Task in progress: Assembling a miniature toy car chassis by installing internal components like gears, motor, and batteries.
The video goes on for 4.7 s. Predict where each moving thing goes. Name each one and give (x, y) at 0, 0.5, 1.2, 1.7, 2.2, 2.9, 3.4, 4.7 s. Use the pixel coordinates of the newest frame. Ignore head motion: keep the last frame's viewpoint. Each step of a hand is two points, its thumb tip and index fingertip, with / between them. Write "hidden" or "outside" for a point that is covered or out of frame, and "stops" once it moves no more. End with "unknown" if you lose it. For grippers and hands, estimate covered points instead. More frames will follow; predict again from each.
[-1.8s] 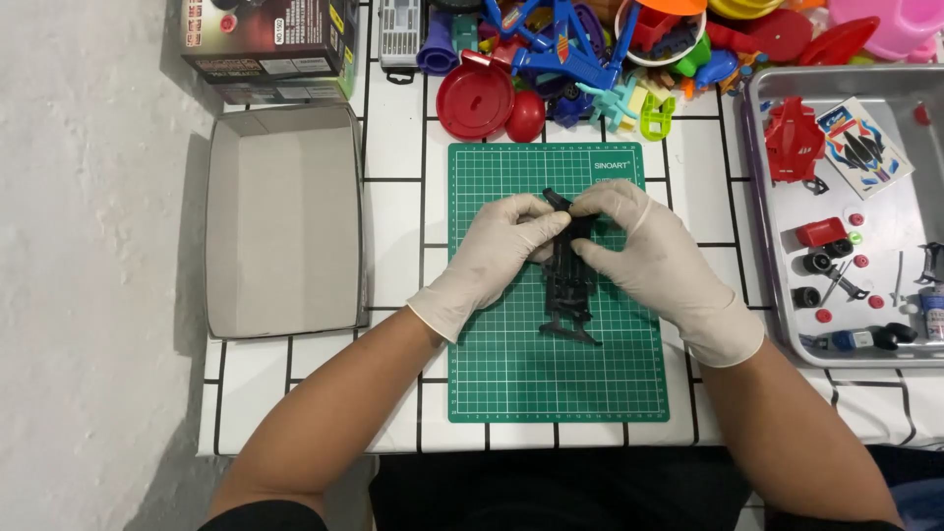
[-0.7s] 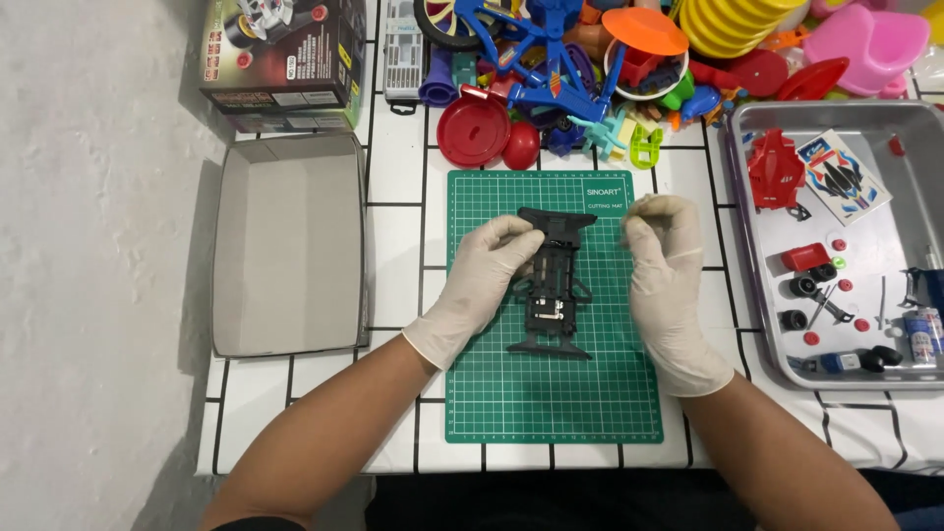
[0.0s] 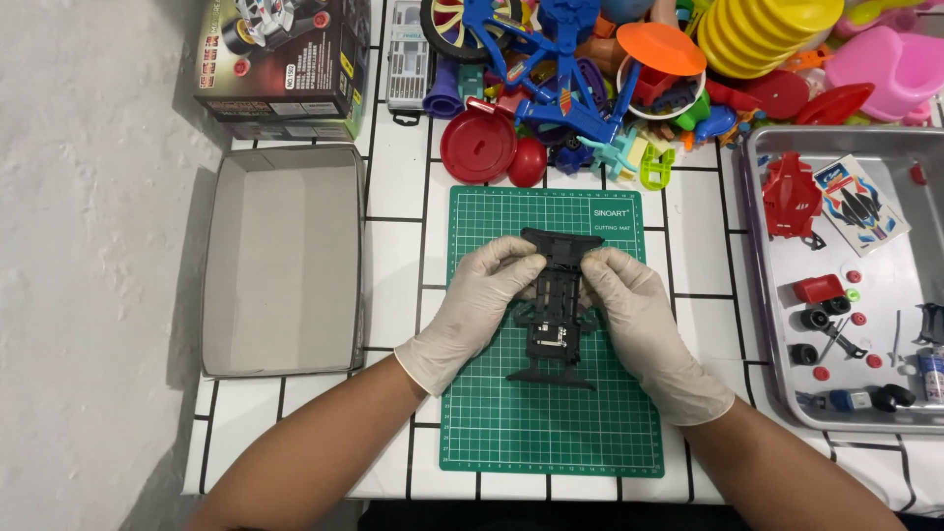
black toy car chassis: (556, 308) (556, 315) (554, 319) (550, 330) (564, 346) (601, 383) (603, 383) (558, 360)
left hand: (549, 259)/(546, 253) (542, 256)/(547, 258) (542, 253)/(545, 253) (543, 255)/(544, 253) (541, 258)/(545, 257) (545, 267)/(552, 272) (540, 265)/(529, 259) (510, 259)/(499, 250)
right hand: (588, 261)/(575, 274) (587, 261)/(577, 280) (602, 250)/(586, 251) (599, 256)/(585, 257) (591, 262)/(588, 257) (875, 384)/(861, 369) (870, 408)/(853, 398) (855, 403)/(853, 391)

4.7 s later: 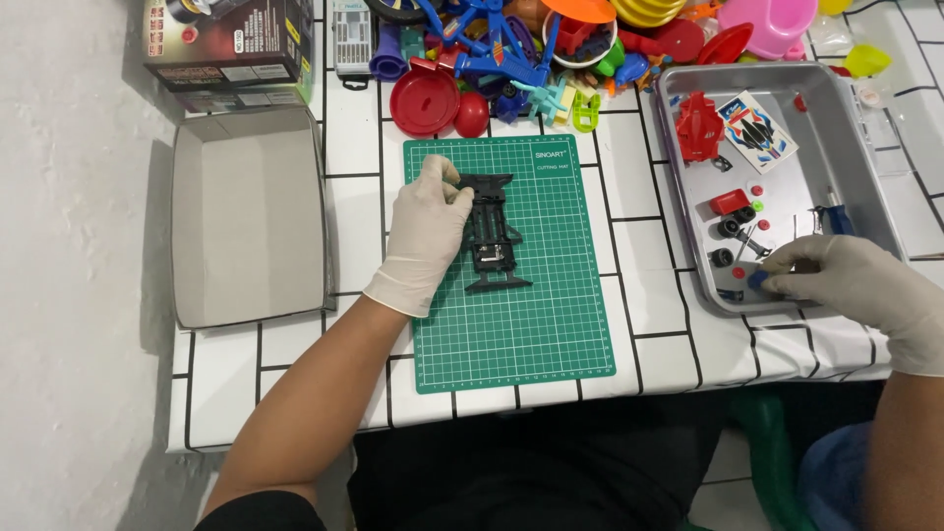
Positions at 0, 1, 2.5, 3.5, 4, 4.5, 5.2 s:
small silver motor with blue cap: (761, 279) (551, 207) (555, 228) stops
left hand: (465, 192)/(454, 184) (505, 190)/(500, 177) (561, 240)/(574, 227) (540, 219)/(542, 212) (512, 200)/(514, 197) stops
right hand: (767, 285)/(766, 278) (549, 219)/(541, 193) (839, 255)/(831, 246) (724, 236)/(726, 221) (695, 480)/(704, 484) (563, 201)/(558, 192) (557, 203)/(548, 192)

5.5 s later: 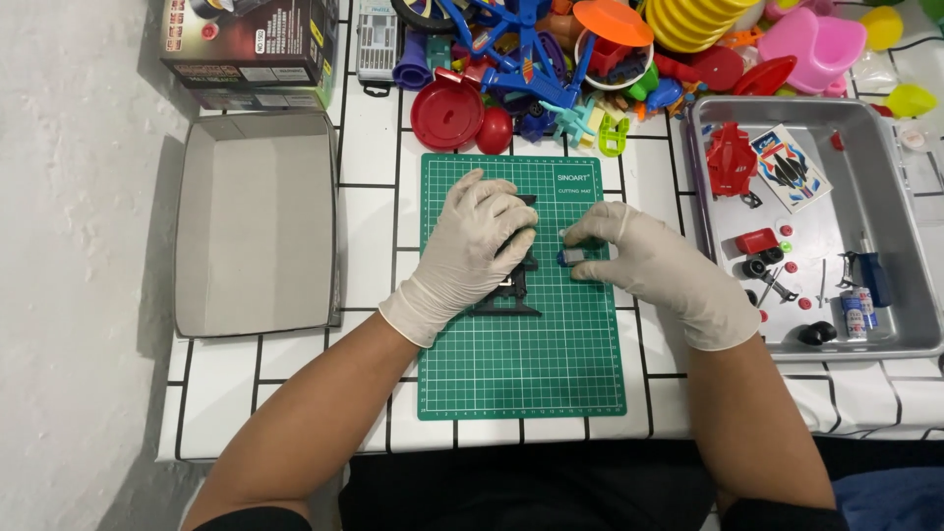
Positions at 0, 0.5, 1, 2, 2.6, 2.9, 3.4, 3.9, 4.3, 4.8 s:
small silver motor with blue cap: (571, 257) (565, 225) (575, 214) (573, 218) (571, 220) (571, 222) (566, 222) stops
left hand: (536, 228)/(536, 222) (537, 228)/(542, 214) (574, 240)/(563, 212) (567, 229)/(560, 215) (567, 232)/(558, 219) (572, 236)/(559, 220) (569, 238)/(555, 222) (568, 239)/(559, 226) stops
right hand: (578, 272)/(566, 242) (562, 246)/(559, 208) (562, 237)/(571, 209) (572, 241)/(572, 214) (566, 255)/(568, 225) (572, 244)/(569, 222) (565, 219)/(569, 221) stops

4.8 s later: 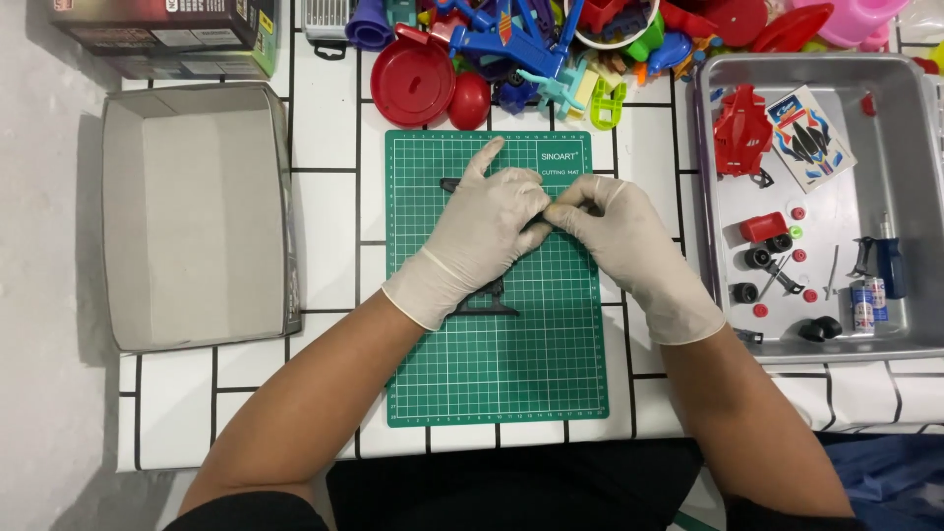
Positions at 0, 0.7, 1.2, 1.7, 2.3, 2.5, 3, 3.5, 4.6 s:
small silver motor with blue cap: (544, 211) (549, 210) (471, 223) (490, 251) (504, 251) (498, 250) (483, 270) (478, 277) (475, 276)
tiny white pinion gear: hidden hidden (483, 236) hidden hidden hidden (503, 269) (497, 278) hidden
left hand: (551, 227)/(539, 216) (553, 227)/(540, 206) (471, 231)/(483, 222) (500, 273)/(498, 239) (484, 275)/(474, 210) (449, 267)/(457, 227) (452, 264)/(465, 247) (459, 282)/(468, 250) (464, 285)/(471, 262)
right hand: (539, 210)/(548, 217) (575, 169)/(569, 169) (544, 204)/(531, 202) (508, 244)/(501, 233) (511, 267)/(502, 226) (496, 270)/(493, 235) (488, 285)/(477, 255) (483, 293)/(474, 268) (485, 288)/(476, 263)

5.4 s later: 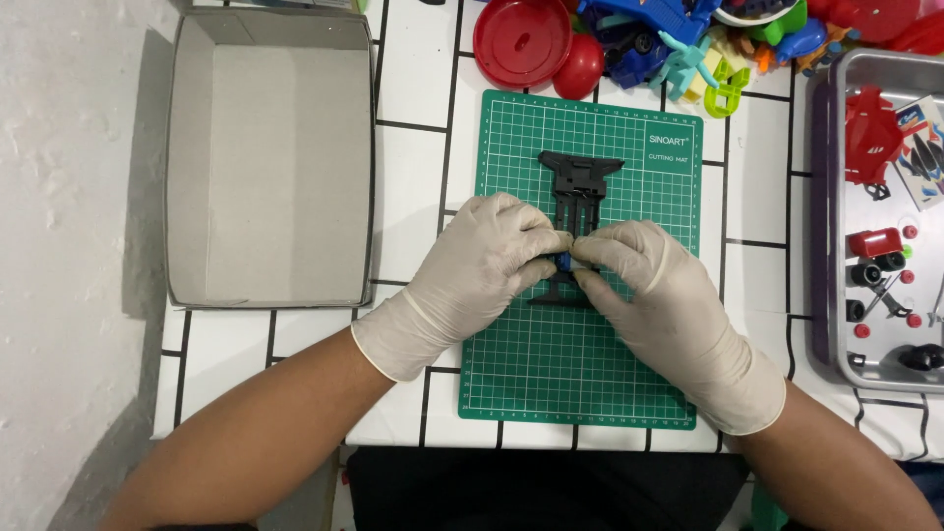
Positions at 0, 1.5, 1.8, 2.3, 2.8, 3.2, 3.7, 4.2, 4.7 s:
left hand: (568, 264)/(568, 249) (568, 248)/(566, 247) (570, 249)/(567, 245) (571, 253)/(567, 244) (563, 251)/(571, 252) (553, 247)/(567, 246) (555, 246)/(570, 240) (583, 243)/(584, 184) (576, 249)/(559, 187)
right hand: (584, 270)/(573, 247) (592, 270)/(585, 254) (589, 269)/(584, 261) (593, 269)/(583, 260) (600, 272)/(584, 249) (609, 269)/(601, 255) (596, 274)/(588, 262) (630, 221)/(648, 241) (637, 209)/(647, 223)

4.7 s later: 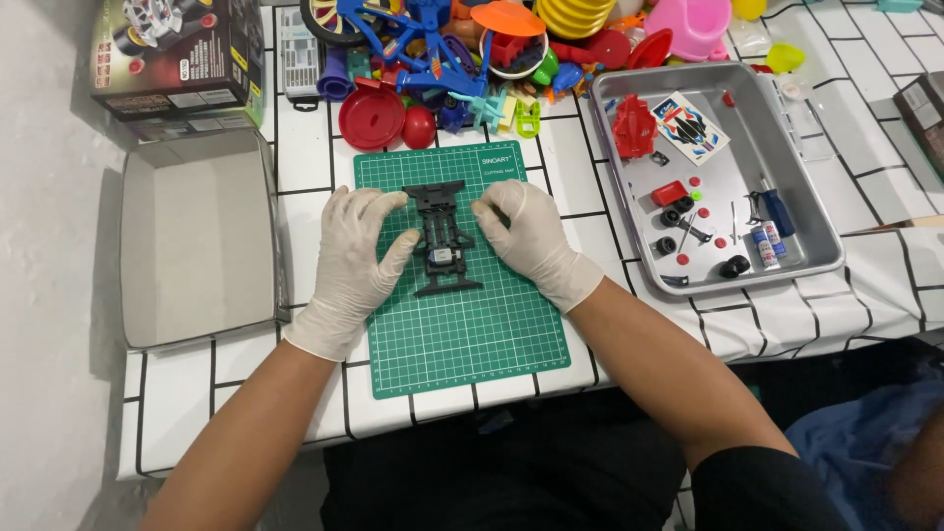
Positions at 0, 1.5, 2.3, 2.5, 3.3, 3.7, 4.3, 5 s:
black toy wheel: (665, 245) hidden (464, 190) (424, 187) (429, 203) (432, 206) (437, 224) (446, 218)
thin metal axle rod: (686, 232) hidden (563, 174) (476, 184) (448, 207) (450, 210) (456, 228) (464, 218)
left hand: (418, 234)/(402, 198) (663, 243)/(669, 243) (473, 202)/(468, 179) (436, 195)/(428, 179) (442, 209)/(429, 177) (448, 216)/(433, 185) (460, 242)/(446, 209) (466, 234)/(448, 198)
right hand: (470, 204)/(482, 212) (700, 219)/(696, 229) (569, 207)/(573, 174) (482, 199)/(463, 174) (465, 209)/(458, 203) (463, 208)/(455, 205) (469, 228)/(462, 230) (469, 226)/(458, 215)

